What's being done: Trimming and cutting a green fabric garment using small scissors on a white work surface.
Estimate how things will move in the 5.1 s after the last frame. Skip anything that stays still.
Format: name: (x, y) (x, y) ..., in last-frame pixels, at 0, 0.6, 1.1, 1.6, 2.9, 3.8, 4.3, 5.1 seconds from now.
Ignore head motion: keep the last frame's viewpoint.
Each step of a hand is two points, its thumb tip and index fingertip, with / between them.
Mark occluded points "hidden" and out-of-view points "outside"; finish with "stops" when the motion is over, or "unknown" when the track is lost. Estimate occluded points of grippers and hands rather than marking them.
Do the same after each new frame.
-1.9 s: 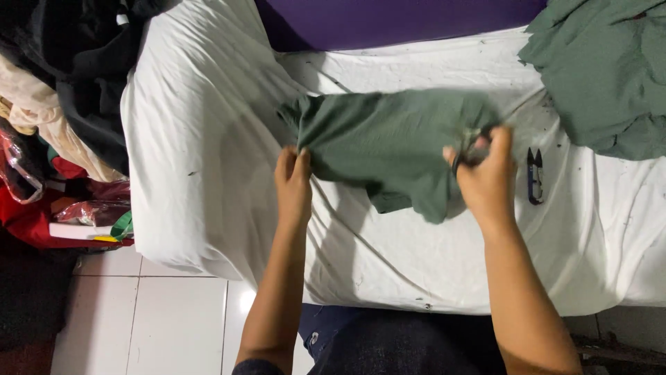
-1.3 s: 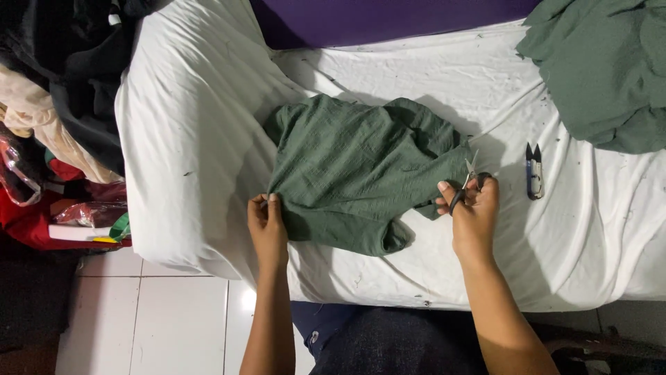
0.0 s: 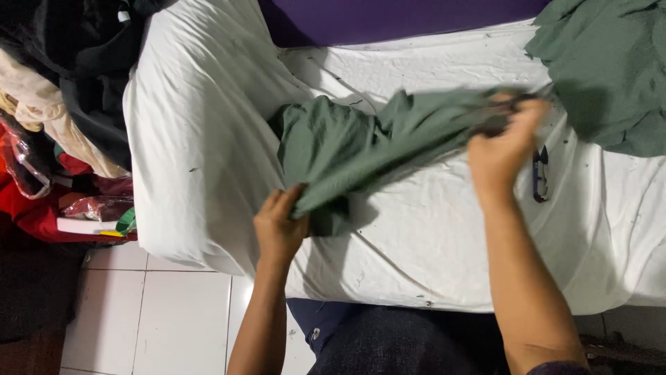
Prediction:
green crinkled garment: (364, 146) (354, 162) (392, 94) (393, 174) (395, 178) (396, 179) (392, 181) (395, 173)
small black-handled scissors: (497, 115) (388, 173) (458, 113) (461, 271) (444, 226) (453, 255) (477, 214) (567, 173)
left hand: (306, 204)/(304, 187) (292, 167)/(302, 143) (279, 120)/(290, 89) (279, 205)/(285, 194) (358, 234)/(351, 237) (360, 201)/(360, 199) (344, 196)/(342, 202) (253, 156)/(258, 149)
right hand: (491, 120)/(512, 101) (401, 186)/(401, 148) (463, 112)/(477, 78) (447, 258)/(463, 254) (416, 211)/(432, 212) (429, 262)/(438, 243) (458, 206)/(482, 201) (535, 166)/(576, 163)

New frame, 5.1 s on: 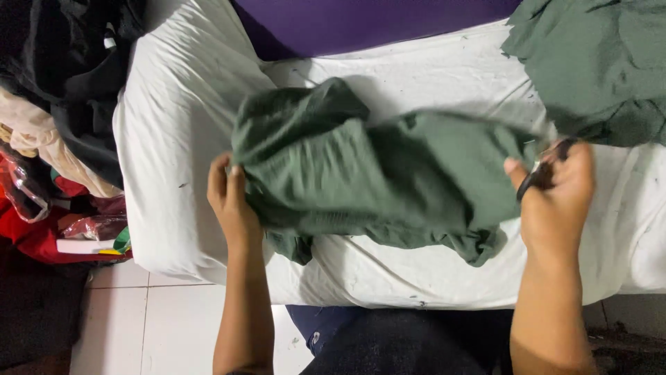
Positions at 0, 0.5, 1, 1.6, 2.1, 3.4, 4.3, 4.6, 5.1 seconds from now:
green crinkled garment: (375, 177) (375, 188) (372, 191) (383, 214) (394, 217) (386, 218) (381, 225) stops
small black-handled scissors: (541, 167) (413, 202) (406, 217) (483, 191) (400, 212) (424, 243) (371, 163) (369, 169) (365, 170)
left hand: (236, 169)/(241, 162) (309, 205)/(305, 200) (274, 216)/(276, 208) (285, 238)/(290, 231) (300, 221)/(298, 218) (312, 193)/(309, 197) (321, 225)/(324, 224) (329, 168)/(327, 163) (325, 171)/(321, 165)
right hand: (511, 162)/(548, 157) (431, 215)/(432, 187) (408, 223)/(417, 202) (480, 208)/(497, 184) (402, 222)/(402, 199) (404, 260)/(406, 242) (365, 169)/(371, 154) (374, 177)/(379, 164) (359, 180)/(371, 164)

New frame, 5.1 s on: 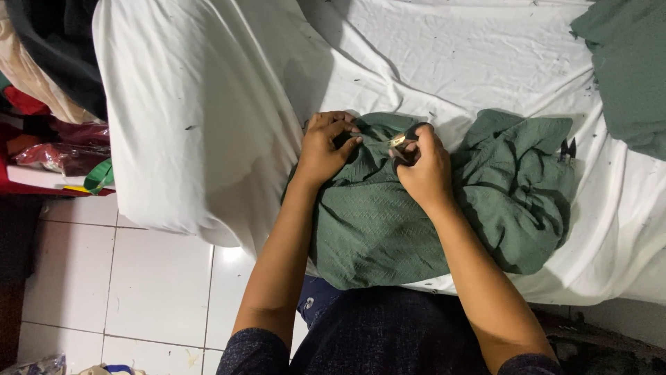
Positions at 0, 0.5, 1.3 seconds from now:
small black-handled scissors: (403, 145) (449, 154) (401, 161)
left hand: (359, 139)/(355, 132) (361, 140)/(356, 134) (318, 176)/(302, 153)
right hand: (391, 154)/(412, 139) (430, 147)/(453, 145) (402, 170)/(412, 150)

